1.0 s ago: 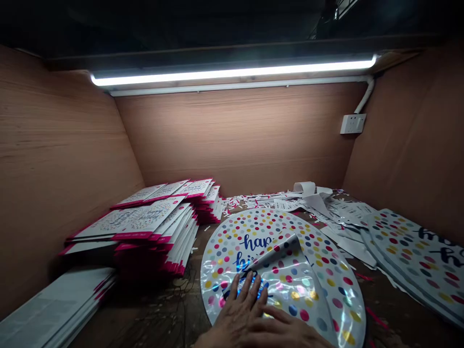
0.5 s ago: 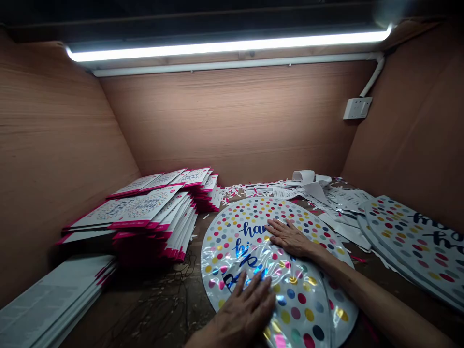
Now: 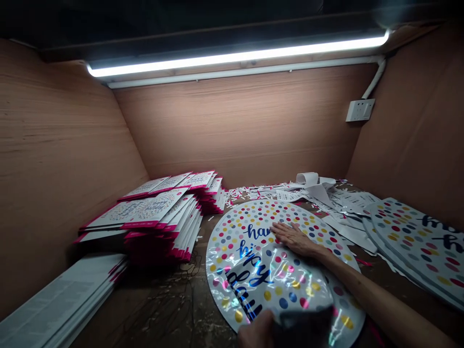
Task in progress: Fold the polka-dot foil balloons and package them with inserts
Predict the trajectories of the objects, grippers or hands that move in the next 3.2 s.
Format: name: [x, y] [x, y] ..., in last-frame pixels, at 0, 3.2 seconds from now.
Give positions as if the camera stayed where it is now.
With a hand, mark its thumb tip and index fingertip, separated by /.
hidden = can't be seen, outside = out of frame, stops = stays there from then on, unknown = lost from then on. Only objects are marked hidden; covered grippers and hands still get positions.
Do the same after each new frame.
polka-dot foil birthday balloon: [276, 288] [271, 249]
left hand: [268, 315]/[269, 321] [267, 236]/[266, 229]
right hand: [277, 235]/[270, 227] [276, 256]/[270, 240]

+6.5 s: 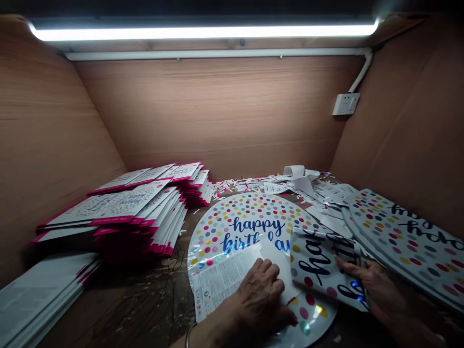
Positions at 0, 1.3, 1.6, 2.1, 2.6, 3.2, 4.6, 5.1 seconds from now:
polka-dot foil birthday balloon: [326, 268] [320, 266] [316, 263] [306, 265] [301, 272] [283, 256] hidden hidden
left hand: [300, 327]/[278, 297] [309, 322]/[291, 304] [310, 323]/[289, 300] [314, 325]/[298, 296] [310, 319]/[293, 308] [314, 331]/[301, 318] [230, 299]/[234, 265] [244, 290]/[243, 261]
right hand: [334, 258]/[333, 256] [323, 256]/[329, 255] [320, 253]/[323, 256] [309, 256]/[311, 256] [305, 243]/[306, 221] [280, 312]/[267, 283] [257, 297]/[242, 286] [286, 289]/[274, 286]

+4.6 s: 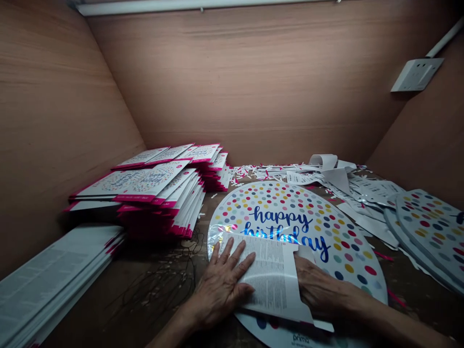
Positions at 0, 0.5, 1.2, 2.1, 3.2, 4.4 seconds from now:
white printed card sleeve with pink edge: [260, 276] [270, 275] [268, 271] [269, 270] [271, 270] [294, 292]
left hand: [252, 290]/[255, 255] [270, 285]/[265, 253] unknown
right hand: [283, 294]/[265, 279] [318, 292]/[302, 285] [313, 286]/[310, 294] [315, 306]/[300, 298] [324, 304]/[306, 294] unknown

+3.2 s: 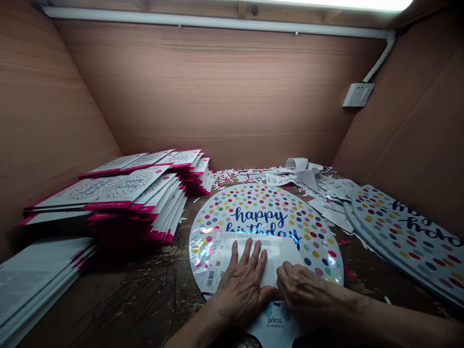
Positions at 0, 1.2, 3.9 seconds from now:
white printed card sleeve with pink edge: [250, 266] [272, 284] outside
left hand: [275, 288]/[268, 254] [281, 296]/[277, 284] [233, 285]/[232, 300]

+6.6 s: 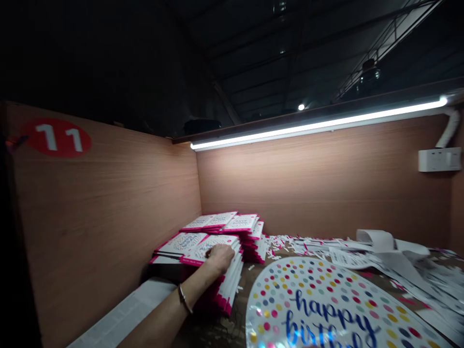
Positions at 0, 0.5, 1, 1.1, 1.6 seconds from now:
polka-dot foil birthday balloon: [334, 329] [334, 329] outside [350, 346] [348, 337]
left hand: [232, 258]/[227, 254] outside outside outside outside

